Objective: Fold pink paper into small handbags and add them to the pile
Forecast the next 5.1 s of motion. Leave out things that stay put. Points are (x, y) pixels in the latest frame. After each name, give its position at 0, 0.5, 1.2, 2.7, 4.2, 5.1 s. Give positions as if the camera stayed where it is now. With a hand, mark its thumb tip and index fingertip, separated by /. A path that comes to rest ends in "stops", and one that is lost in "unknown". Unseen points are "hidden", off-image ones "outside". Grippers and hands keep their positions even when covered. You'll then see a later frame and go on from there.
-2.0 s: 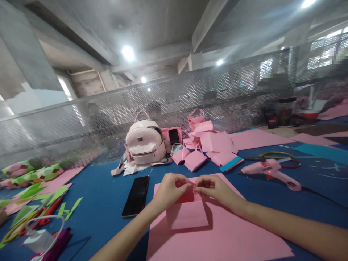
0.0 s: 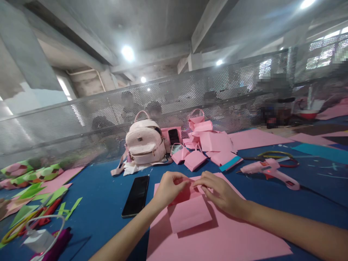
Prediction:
pink paper handbag with flap and handle: (188, 208) (187, 206) (187, 206) (193, 201) (186, 199) (185, 201)
left hand: (188, 181)/(192, 183) (187, 180)/(191, 180) (187, 179)/(190, 179) (186, 177)/(187, 181) (182, 169)/(183, 165) (191, 189)/(195, 177)
right hand: (202, 187)/(193, 187) (201, 185)/(192, 185) (200, 185)/(192, 185) (197, 181)/(199, 184) (202, 185)/(194, 187) (198, 190)/(195, 192)

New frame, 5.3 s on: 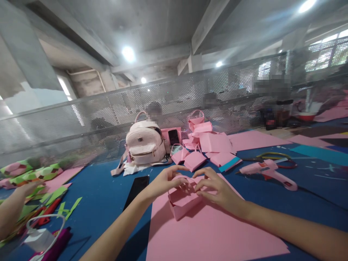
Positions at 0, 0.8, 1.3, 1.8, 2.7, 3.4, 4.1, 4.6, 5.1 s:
pink paper handbag with flap and handle: (185, 199) (186, 198) (191, 192) (191, 189) (191, 190) (190, 190) (190, 188) (189, 185) (189, 181)
left hand: (188, 180)/(191, 171) (190, 197)/(191, 173) (186, 197)/(193, 177) (193, 194)/(193, 179) (188, 194)/(195, 182) (190, 195)/(195, 189) (175, 175)/(169, 163) (171, 174)/(167, 165) unknown
right hand: (198, 191)/(196, 194) (198, 189)/(197, 192) (196, 189)/(195, 174) (197, 185)/(195, 181) (198, 192)/(192, 179) (199, 190)/(192, 180) (198, 189)/(195, 166) stops

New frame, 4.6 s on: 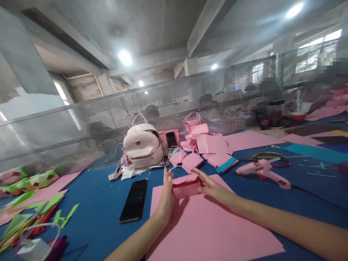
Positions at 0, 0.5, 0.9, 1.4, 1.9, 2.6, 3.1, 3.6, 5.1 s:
pink paper handbag with flap and handle: (186, 187) (186, 183) (186, 186) (187, 184) (187, 184) (189, 186) (188, 186) (184, 191) (186, 204)
right hand: (197, 187)/(191, 167) (197, 192)/(192, 167) (202, 188)/(191, 169) (197, 186)/(191, 181) (197, 183)/(195, 184) (197, 183)/(195, 185) (196, 183)/(193, 182) (195, 186)/(192, 185) (196, 184)/(189, 175)

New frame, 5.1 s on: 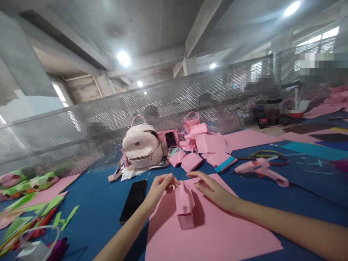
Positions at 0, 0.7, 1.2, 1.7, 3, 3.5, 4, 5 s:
pink paper handbag with flap and handle: (185, 204) (186, 198) (188, 186) (170, 176) hidden (163, 173) stops
creased pink paper sheet: (210, 144) (210, 144) (210, 144) (210, 144) (184, 159) (201, 215) (198, 217) (189, 200)
left hand: (174, 173)/(179, 185) (174, 177)/(180, 176) (170, 179)/(173, 172) (165, 179)/(162, 162) (174, 160)/(173, 156) (168, 210)/(165, 207) (178, 203)/(184, 196) (180, 195)/(185, 192)
right hand: (195, 184)/(188, 175) (201, 191)/(196, 189) (203, 185)/(197, 182) (200, 187)/(192, 175) (206, 177)/(201, 160) (201, 193)/(202, 191) (203, 190)/(203, 192) unknown

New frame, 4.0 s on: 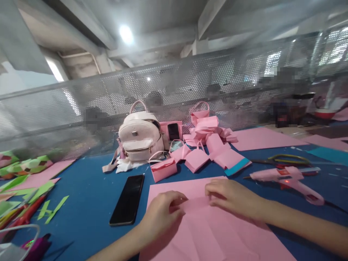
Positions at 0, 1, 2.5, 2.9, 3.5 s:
creased pink paper sheet: (204, 232) (193, 207) hidden hidden (195, 215)
left hand: (181, 212)/(188, 203) (183, 201)/(189, 198) unknown

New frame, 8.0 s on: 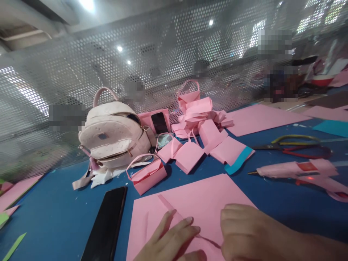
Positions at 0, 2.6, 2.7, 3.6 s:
creased pink paper sheet: (188, 236) (230, 255) (230, 256) outside
right hand: (232, 250)/outside (219, 217)/(224, 210) (223, 220)/(227, 216) (232, 223)/(241, 219)

